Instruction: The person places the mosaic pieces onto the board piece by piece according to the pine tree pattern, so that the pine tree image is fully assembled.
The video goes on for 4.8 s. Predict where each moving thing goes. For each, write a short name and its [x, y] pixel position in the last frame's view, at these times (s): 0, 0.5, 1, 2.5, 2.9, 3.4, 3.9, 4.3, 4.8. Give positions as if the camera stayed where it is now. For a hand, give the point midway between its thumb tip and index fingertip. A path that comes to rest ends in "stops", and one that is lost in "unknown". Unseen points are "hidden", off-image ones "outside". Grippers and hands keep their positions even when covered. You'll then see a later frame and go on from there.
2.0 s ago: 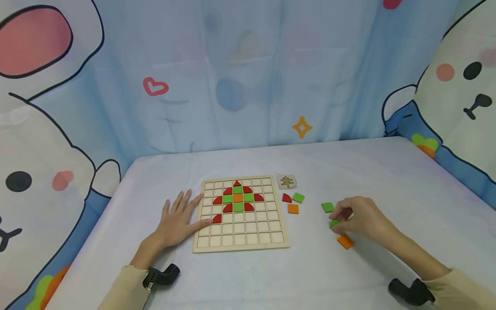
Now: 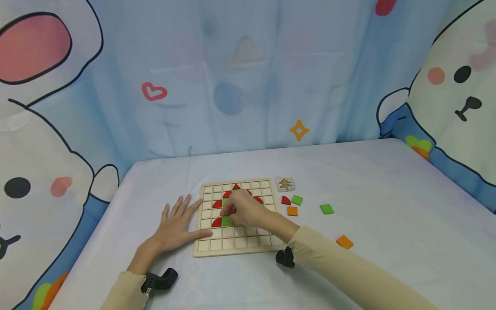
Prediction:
orange square tile: [345, 242] [345, 242] [345, 242] [348, 239] [349, 239] [349, 238] [321, 222] [267, 211] [240, 216]
right hand: [239, 217] [238, 218] [238, 218] [353, 235] [358, 238] [357, 236] [329, 222] [279, 210] [252, 213]

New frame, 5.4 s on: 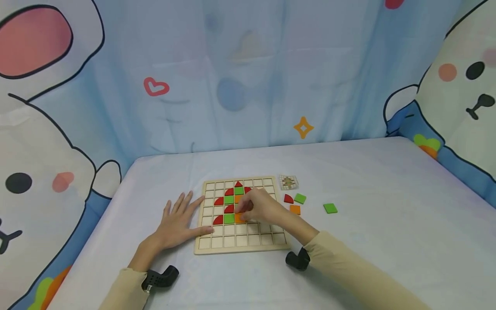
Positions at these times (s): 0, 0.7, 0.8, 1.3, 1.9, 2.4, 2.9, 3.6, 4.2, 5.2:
green square tile: [330, 208] [330, 208] [330, 208] [330, 208] [331, 209] [331, 209] [329, 208] [331, 208] [304, 205] [252, 218]
right hand: [253, 215] [250, 215] [250, 215] [253, 216] [305, 213] [337, 210] [340, 210] [341, 209] [315, 205] [262, 212]

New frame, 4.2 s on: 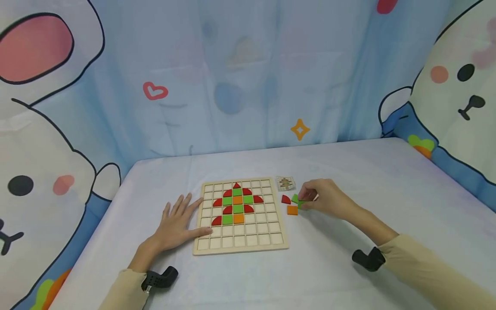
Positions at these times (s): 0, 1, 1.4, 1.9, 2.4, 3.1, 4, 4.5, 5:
green square tile: [301, 205] [250, 219] stops
red quarter-circle tile: [286, 200] [286, 200] [286, 200] [286, 200] [286, 200] [285, 201] [284, 199] [279, 199] [259, 216]
right hand: [312, 205] [260, 213] [261, 215] [263, 218] [263, 216] [297, 199] [295, 200] [289, 201] [270, 215]

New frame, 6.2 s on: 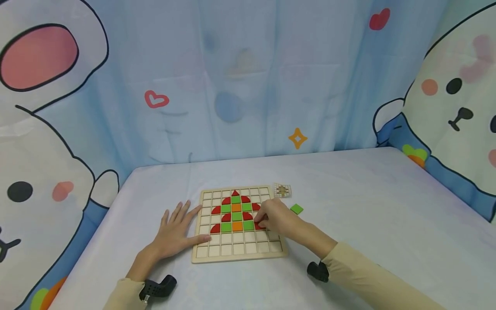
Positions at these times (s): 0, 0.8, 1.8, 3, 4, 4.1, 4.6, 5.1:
green square tile: [296, 209] [296, 209] [299, 208] [299, 204] [238, 233] [238, 235] stops
right hand: [270, 221] [295, 215] [310, 211] [310, 204] [251, 231] stops

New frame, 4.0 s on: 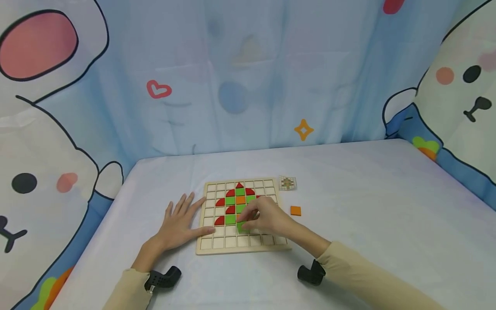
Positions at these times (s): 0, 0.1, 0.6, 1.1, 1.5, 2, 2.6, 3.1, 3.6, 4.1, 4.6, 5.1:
orange square tile: [295, 211] [295, 211] [295, 211] [295, 211] [295, 211] [295, 211] [295, 211] [296, 210] [298, 210] [297, 211] [254, 226] [241, 239]
right hand: [255, 225] [254, 225] [255, 226] [253, 226] [253, 227] [255, 227] [300, 210] [306, 211] [308, 211] [306, 211] [266, 223] [253, 234]

